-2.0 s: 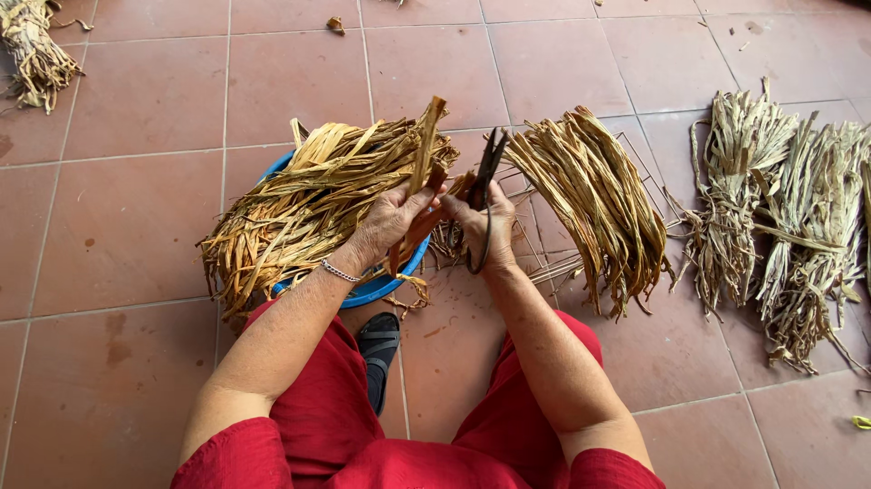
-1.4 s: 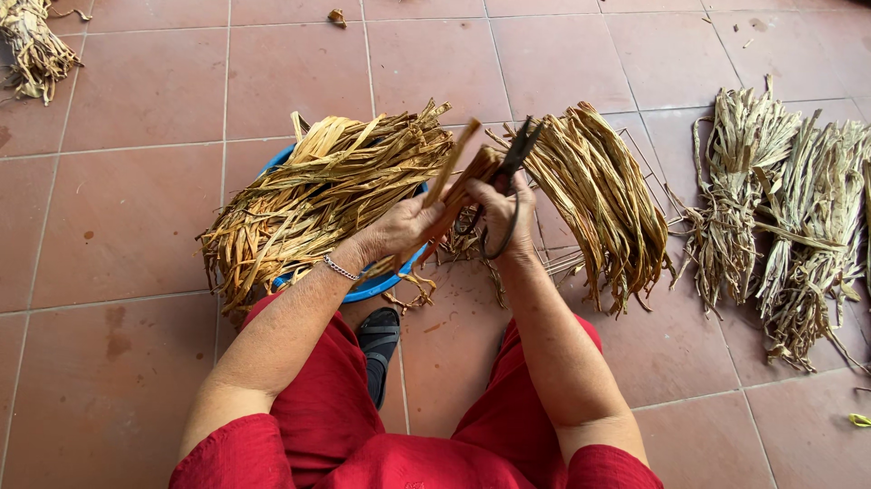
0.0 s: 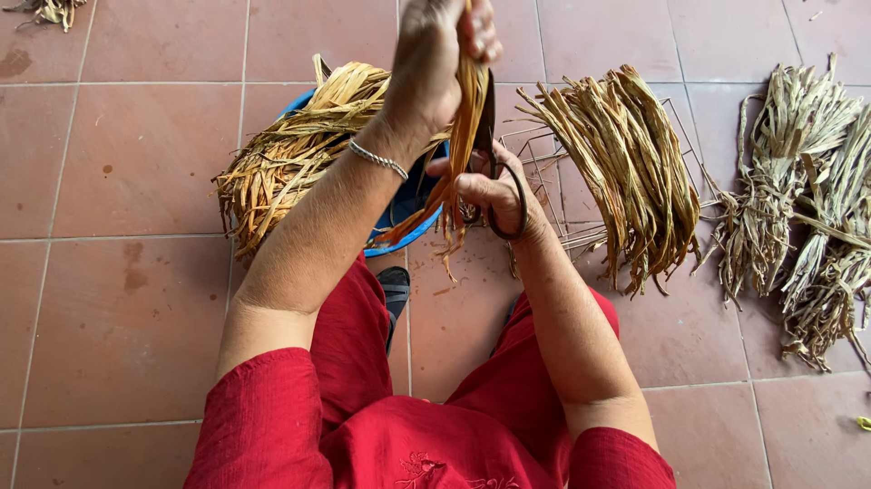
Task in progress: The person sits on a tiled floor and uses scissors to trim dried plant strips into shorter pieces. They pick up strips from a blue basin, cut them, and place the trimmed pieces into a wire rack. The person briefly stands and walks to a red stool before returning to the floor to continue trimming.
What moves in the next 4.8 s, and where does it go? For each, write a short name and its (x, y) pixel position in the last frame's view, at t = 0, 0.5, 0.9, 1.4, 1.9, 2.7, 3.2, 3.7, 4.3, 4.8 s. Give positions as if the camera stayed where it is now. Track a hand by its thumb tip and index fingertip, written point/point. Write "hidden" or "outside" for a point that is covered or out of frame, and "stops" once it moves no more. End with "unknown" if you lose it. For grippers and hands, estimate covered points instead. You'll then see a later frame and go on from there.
black metal scissors: (487, 147) (506, 174) (511, 171) (459, 188) (524, 159) (470, 185) (499, 173) (471, 204) (478, 195) (471, 212)
bunch of dried golden plant strips: (467, 109) (357, 101) (334, 173) (377, 216) (422, 168) (408, 168) (399, 165) (396, 152) (397, 157) (384, 140)
right hand: (460, 183)/(453, 149) (480, 202)/(483, 182) (484, 194)/(491, 176) (441, 201)/(456, 181) (500, 143)/(504, 137) (474, 164)/(455, 193) (515, 155)/(478, 183) (486, 181)/(454, 211) (500, 168)/(458, 202) (498, 188)/(452, 216)

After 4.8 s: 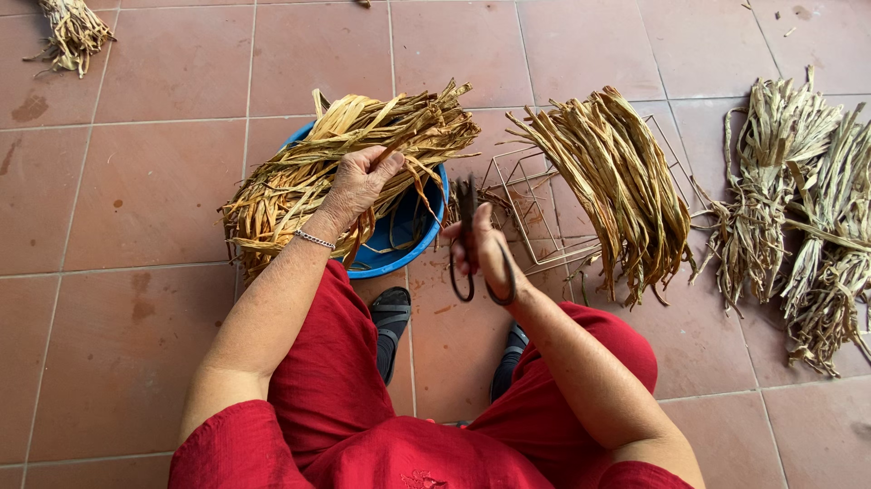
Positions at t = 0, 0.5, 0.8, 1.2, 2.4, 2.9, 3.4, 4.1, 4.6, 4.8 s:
black metal scissors: (468, 231) (451, 248) (465, 238) (480, 230) (467, 255) (661, 241) (580, 281) (469, 405) (482, 379) (497, 367)
bunch of dried golden plant strips: (381, 166) (378, 171) (379, 173) (367, 167) (355, 171) hidden hidden (627, 242) (611, 203) hidden
left hand: (402, 157)/(406, 158) (398, 155)/(404, 160) (396, 158)/(402, 165) (383, 150)/(391, 159) (376, 161)/(378, 148) unknown
right hand: (492, 207)/(449, 236) (479, 220)/(434, 254) (487, 211)/(447, 241) (496, 207)/(461, 235) (484, 227)/(448, 253) (715, 237)/(636, 225) (574, 288)/(552, 298) (454, 402)/(469, 403) (473, 399)/(492, 390) (485, 391)/(512, 376)

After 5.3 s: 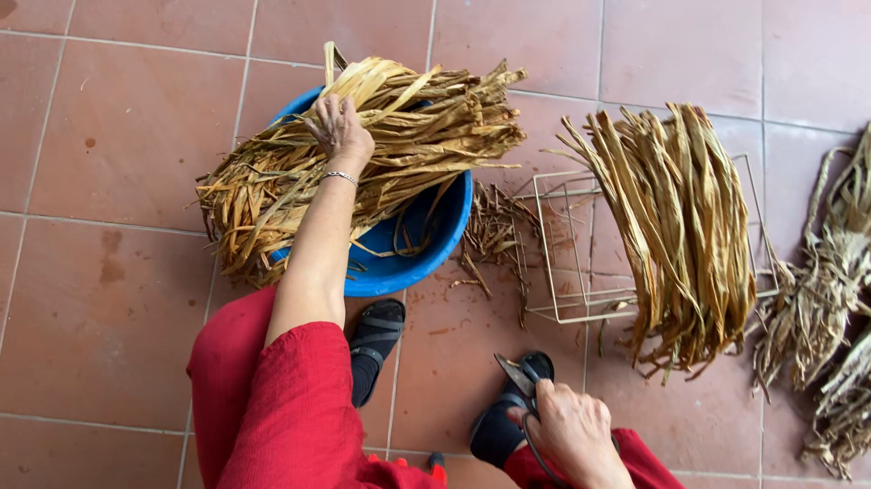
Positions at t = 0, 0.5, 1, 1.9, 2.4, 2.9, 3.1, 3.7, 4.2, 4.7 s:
black metal scissors: (529, 391) (526, 396) (510, 348) (502, 268) (472, 215) (491, 188) (519, 173) (500, 206) stops
bunch of dried yellow plant strips: hidden (365, 113) (375, 99) outside (369, 5) (468, 180) (478, 178) (490, 182) (473, 191) (486, 205)
left hand: (364, 126)/(353, 91) (389, 151)/(383, 128) (387, 115)/(389, 107) outside (376, 1)/outside (450, 191)/(455, 179) (443, 192)/(447, 182) (477, 206)/(487, 142) (469, 175)/(472, 160) (498, 221)/(512, 185)
right hand: (512, 412)/(546, 400) (509, 420)/(543, 402) (491, 365)/(525, 351) (474, 268)/(504, 268) (462, 213)/(448, 219) (510, 167)/(472, 172) (523, 165)/(495, 161) (489, 184)/(480, 190) (474, 194)/(474, 193) (480, 208)/(504, 166)

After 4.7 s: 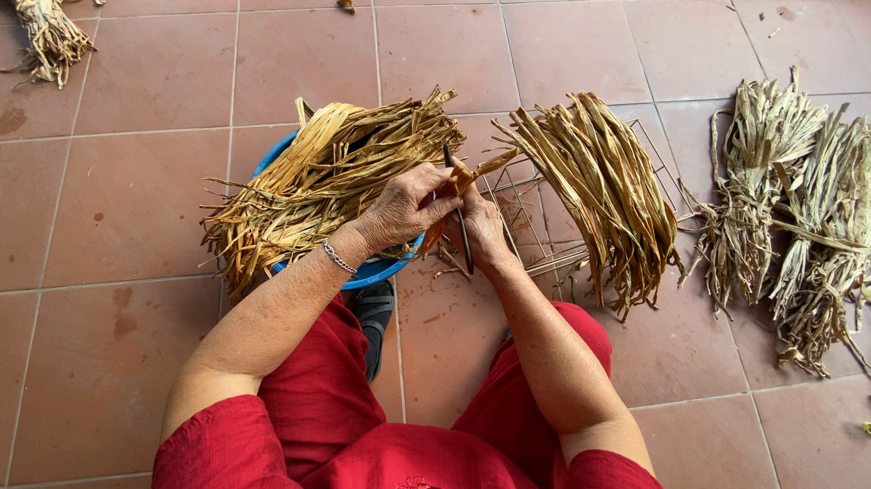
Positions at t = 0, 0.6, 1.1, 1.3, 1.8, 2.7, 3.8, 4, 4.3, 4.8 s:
black metal scissors: (457, 206) (455, 223) (502, 168) (508, 163) (496, 168) (519, 158) (480, 314) (488, 292) (485, 251) (467, 237)
bunch of dried yellow plant strips: (446, 197) (445, 192) (420, 198) (437, 205) (444, 198) (460, 190) (409, 215) (400, 188) (411, 172) (411, 192)
left hand: (457, 202)/(461, 172) (456, 192)/(456, 179) (430, 174)/(430, 168) (444, 191)/(451, 183) (454, 188)/(455, 171) (443, 183)/(456, 199) (417, 126)/(426, 129) (436, 138)/(441, 143) (438, 156)/(442, 168) (442, 169)/(450, 180)
right hand: (444, 206)/(456, 168) (426, 237)/(460, 183) (483, 179)/(481, 166) (478, 175)/(489, 148) (465, 181)/(474, 157) (486, 163)/(495, 154) (457, 327)/(458, 303) (464, 302)/(468, 273) (492, 248)/(467, 240) (479, 226)/(448, 233)

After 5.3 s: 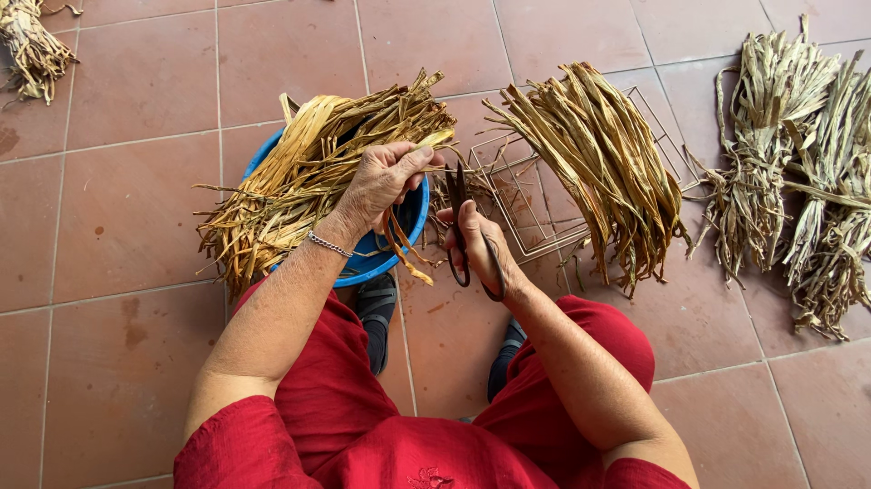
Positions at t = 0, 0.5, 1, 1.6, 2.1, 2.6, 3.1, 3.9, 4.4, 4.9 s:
black metal scissors: (460, 220) (456, 218) (458, 211) (458, 217) (461, 213) (492, 204) (454, 231) (476, 222) (458, 270) (447, 336)
bunch of dried yellow plant strips: (401, 183) (398, 184) (395, 183) (394, 186) (395, 190) (380, 183) (368, 164) (336, 157) (340, 149) hidden
left hand: (429, 152)/(440, 164) (427, 164)/(435, 159) (426, 164)/(432, 164) (422, 165)/(425, 170) (427, 176)/(432, 174) (407, 153)/(409, 166) (375, 140)/(385, 149) (317, 142)/(325, 149) (356, 128)/(369, 107) (525, 3)/(542, 15)
right hand: (469, 207)/(439, 219) (463, 203)/(435, 212) (462, 203)/(440, 226) (463, 207)/(437, 216) (459, 210)/(447, 211) (506, 189)/(466, 210) (479, 204)/(434, 227) (496, 196)/(457, 221) (443, 245)/(441, 266) (425, 340)/(457, 336)

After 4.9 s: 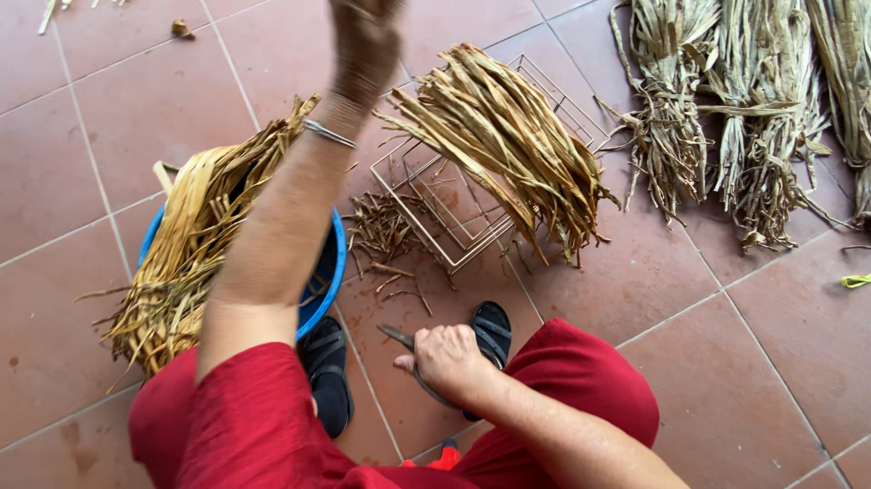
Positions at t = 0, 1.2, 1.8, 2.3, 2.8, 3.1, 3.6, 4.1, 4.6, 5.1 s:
black metal scissors: (419, 350) (459, 317) (459, 300) (437, 280) (408, 168) (434, 144) (424, 152) (423, 150) (464, 126) (393, 239)
bunch of dried tan plant strips: hidden hidden (307, 194) (271, 161) (320, 166) (377, 189) (384, 210) (388, 229) (393, 188) (333, 217)
left hand: outside/(406, 4) (352, 161)/(361, 152) (335, 217)/(302, 191) (279, 165)/(274, 157) (319, 174)/(333, 160) (370, 211)/(372, 196) (367, 186)/(383, 178) (397, 203)/(407, 184) (378, 200)/(376, 225) (310, 153)/(327, 160)
right hand: (397, 363)/(430, 347) (449, 341)/(471, 314) (448, 324)/(471, 295) (427, 301)/(454, 278) (391, 174)/(389, 160) (403, 164)/(411, 140) (394, 178)/(399, 153) (395, 179)/(401, 155) (426, 145)/(438, 118) (384, 278)/(377, 253)

